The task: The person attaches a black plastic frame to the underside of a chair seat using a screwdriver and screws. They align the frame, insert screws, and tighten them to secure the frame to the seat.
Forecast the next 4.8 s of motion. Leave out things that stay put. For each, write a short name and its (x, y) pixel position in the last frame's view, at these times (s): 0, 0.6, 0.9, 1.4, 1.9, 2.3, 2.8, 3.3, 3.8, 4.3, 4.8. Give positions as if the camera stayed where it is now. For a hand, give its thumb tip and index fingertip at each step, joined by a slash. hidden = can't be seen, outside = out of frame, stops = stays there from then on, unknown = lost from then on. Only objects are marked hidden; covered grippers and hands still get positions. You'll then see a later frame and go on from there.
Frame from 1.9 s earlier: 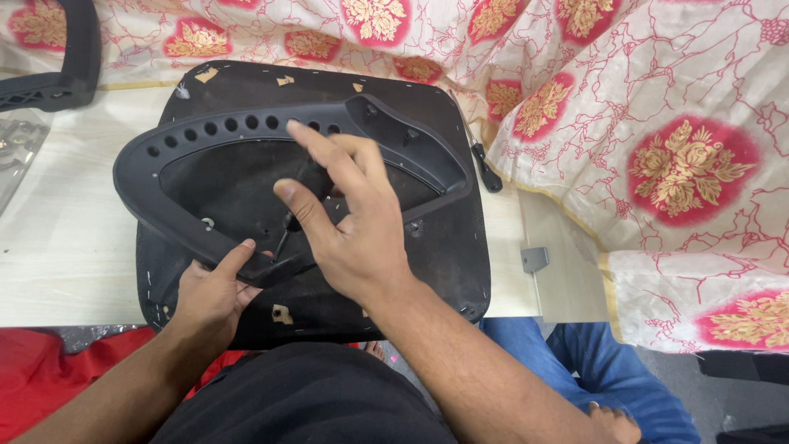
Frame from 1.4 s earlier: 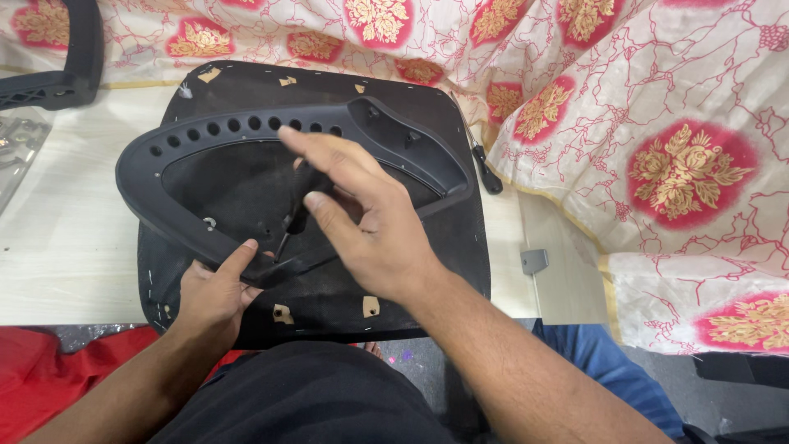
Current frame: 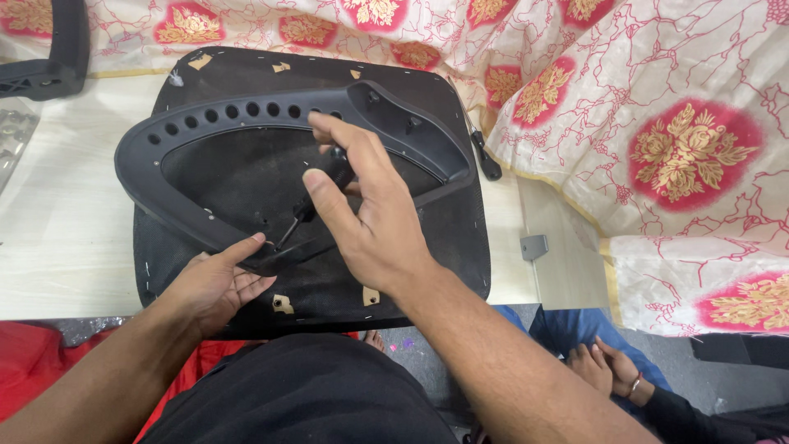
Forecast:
black plastic armrest frame: (284, 113) (288, 114) (287, 112) (284, 111) (283, 112) (277, 111) (277, 109) (277, 107) (280, 108) (284, 108) (295, 101)
black-handled screwdriver: (308, 203) (314, 200) (305, 199) (302, 186) (305, 185) (306, 182) (295, 181) (304, 181) (311, 176) (301, 172) (298, 180)
left hand: (257, 238)/(251, 257) (263, 239)/(265, 256) (262, 241)/(259, 258) (261, 238)/(268, 251) (263, 238)/(272, 253) (263, 236)/(270, 249) (271, 243)/(270, 253) (271, 242)/(267, 254) (269, 242)/(270, 254) (266, 245)/(278, 256) (268, 235)/(284, 242)
right hand: (305, 175)/(309, 115) (285, 182)/(311, 136) (303, 186)/(290, 131) (302, 175)/(304, 113) (302, 169)/(307, 109) (280, 175)/(289, 115) (274, 181)/(287, 121) (281, 183)/(294, 117) (296, 167)/(302, 115) (274, 171)/(297, 116) (302, 165)/(329, 115)

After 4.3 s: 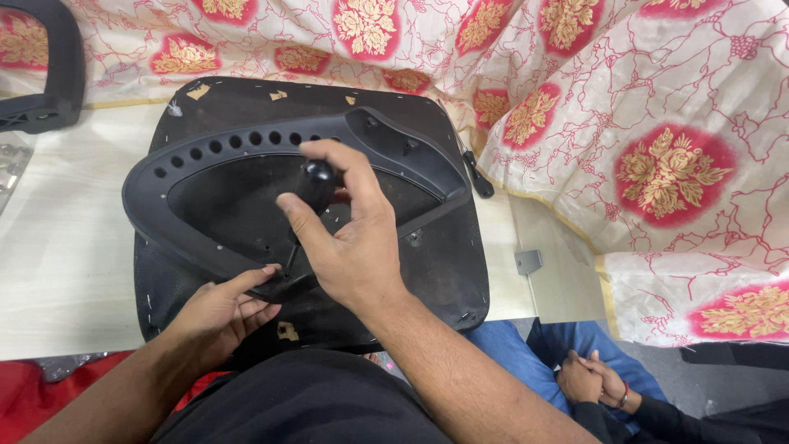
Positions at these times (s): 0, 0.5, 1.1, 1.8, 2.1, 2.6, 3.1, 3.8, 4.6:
black-handled screwdriver: (311, 203) (307, 211) (314, 216) (326, 216) (321, 213) (316, 215) (408, 196) (316, 217) (316, 216)
right hand: (285, 203)/(306, 151) (311, 197)/(337, 150) (298, 214)/(302, 162) (320, 209)/(317, 161) (318, 203)/(322, 154) (303, 208)/(318, 155) (433, 151)/(462, 118) (308, 203)/(332, 158) (308, 203)/(336, 159)

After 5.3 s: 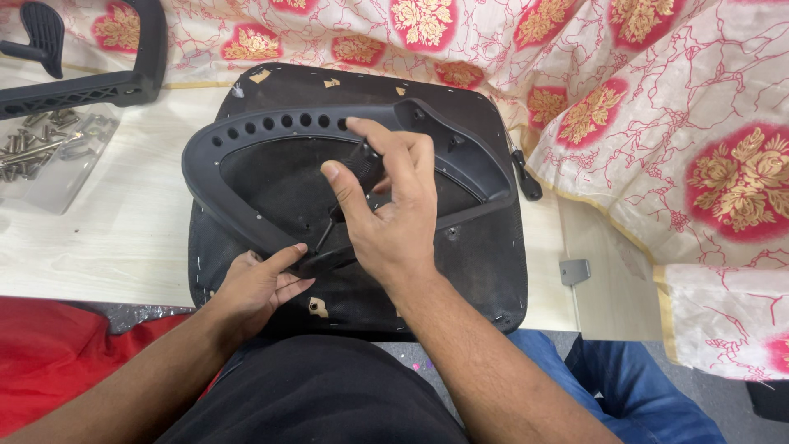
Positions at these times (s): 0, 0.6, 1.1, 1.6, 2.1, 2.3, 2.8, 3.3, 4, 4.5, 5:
black plastic armrest frame: (333, 122) (323, 120) (307, 117) (322, 117) (312, 118) (318, 118) (320, 112) (319, 114) (325, 116) (328, 132) (289, 166)
black-handled screwdriver: (346, 195) (343, 200) (330, 196) (335, 179) (333, 194) (334, 193) (329, 194) (339, 190) (347, 174) (480, 222) (420, 304)
left hand: (299, 246)/(295, 258) (298, 245)/(288, 256) (296, 242)/(290, 253) (299, 241)/(298, 255) (300, 243)/(299, 259) (297, 243)/(294, 258) (299, 244)/(303, 261) (299, 246)/(302, 262) (298, 238)/(304, 251) (286, 233)/(302, 243) (243, 268)/(261, 282)
right hand: (330, 170)/(352, 121) (321, 152)/(334, 123) (319, 149)/(315, 91) (335, 150)/(326, 83) (320, 158)/(320, 110) (333, 156)/(329, 102) (318, 158)/(310, 103) (298, 174)/(316, 113) (323, 175)/(350, 105) (425, 218)/(445, 176) (384, 310)/(404, 283)

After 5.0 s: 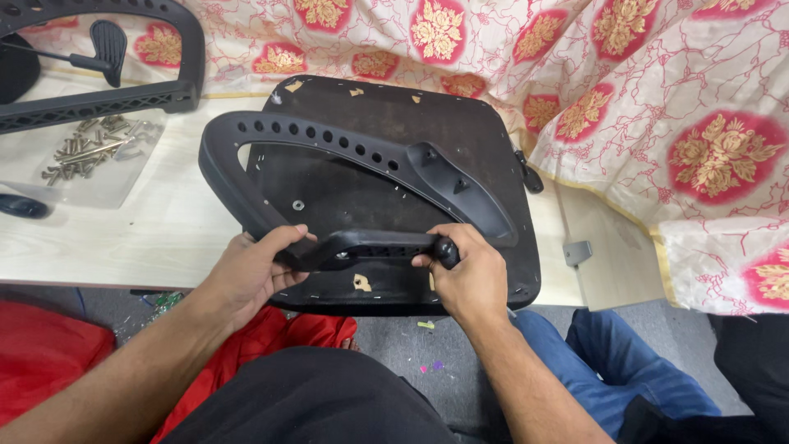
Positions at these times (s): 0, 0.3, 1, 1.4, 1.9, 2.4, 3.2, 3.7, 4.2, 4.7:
black plastic armrest frame: (339, 142) (317, 143) (327, 405) (338, 387) (330, 318) (331, 332) outside outside (478, 135) (386, 86)
black-handled screwdriver: (445, 252) (469, 282) (434, 409) (383, 354) (448, 326) (438, 345) (467, 430) outside (529, 152) (425, 147)
left hand: (299, 228)/(311, 242) (234, 232)/(271, 248) (177, 432)/(169, 425) (291, 385)/(289, 386) (258, 289)/(264, 299) (264, 311)/(254, 298) (421, 414)/(429, 376) (408, 389)/(422, 326) (361, 276)/(346, 174) (306, 114)/(298, 67)
right hand: (416, 258)/(431, 236) (424, 289)/(450, 255) outside/(410, 432) (353, 390)/(379, 378) (432, 351)/(447, 300) (421, 382)/(431, 335) outside (747, 383)/(711, 370) (613, 52)/(578, 80) (452, 77)/(449, 88)

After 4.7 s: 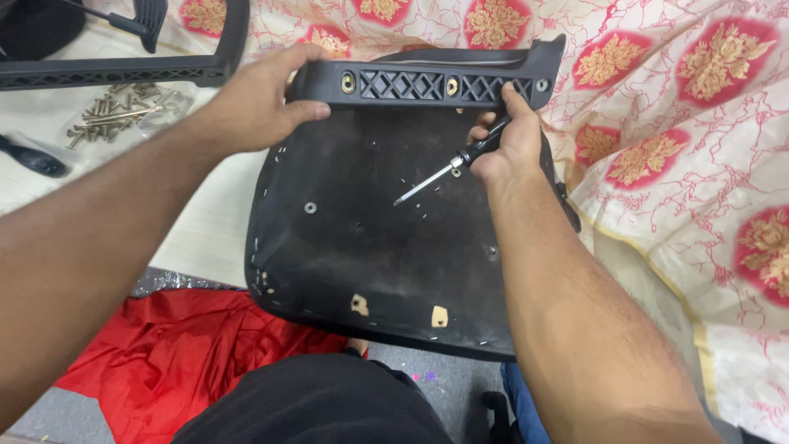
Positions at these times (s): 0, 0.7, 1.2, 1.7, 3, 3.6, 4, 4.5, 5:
black plastic armrest frame: (425, 84) (385, 74) (373, 99) stops
black plastic armrest frame: (129, 70) (129, 70) (129, 70) (149, 51) (375, 182) (383, 141) (313, 91) (296, 243) (344, 266)
black-handled screwdriver: (461, 159) (463, 190) (493, 232) (488, 286) (520, 292) (522, 231) (491, 279) (496, 204) (487, 183)
left hand: (323, 109)/(320, 49) (284, 57)/(285, 12) unknown
right hand: (509, 80)/(503, 93) (440, 114)/(441, 133) (476, 150)/(476, 165) (478, 202)/(474, 204) (497, 240)/(515, 215) (498, 181)/(516, 156) (486, 199)/(470, 190) (460, 224)/(452, 183) (478, 204)/(471, 172)

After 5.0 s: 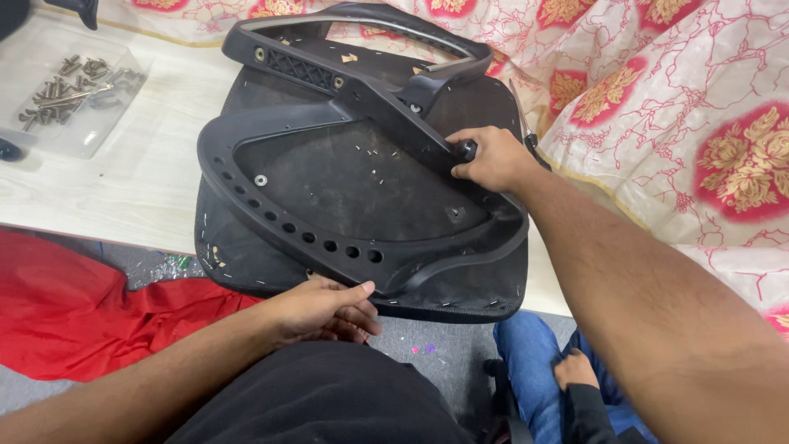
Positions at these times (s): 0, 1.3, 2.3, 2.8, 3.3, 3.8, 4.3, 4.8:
black plastic armrest frame: (302, 237) (309, 205) stops
black-handled screwdriver: (465, 152) (533, 195) (516, 189) (518, 180) (518, 182) (520, 183) (525, 185) (556, 196)
small metal screw: hidden (418, 170) (422, 169) (426, 160) (429, 151) (428, 158) (432, 162) (457, 165)
left hand: (370, 282)/(373, 316) (415, 172)/(410, 170) (420, 171)/(424, 167) (423, 162)/(427, 154) (425, 156)/(431, 138) (420, 157)/(428, 150) (430, 161)/(433, 157) (464, 183)/(462, 156)
right hand: (456, 175)/(449, 142) (617, 195)/(609, 196) (569, 184)/(596, 179) (573, 171)/(605, 171) (566, 182)/(603, 180) (568, 180)/(610, 176) (561, 183)/(615, 185) (595, 198)/(662, 205)

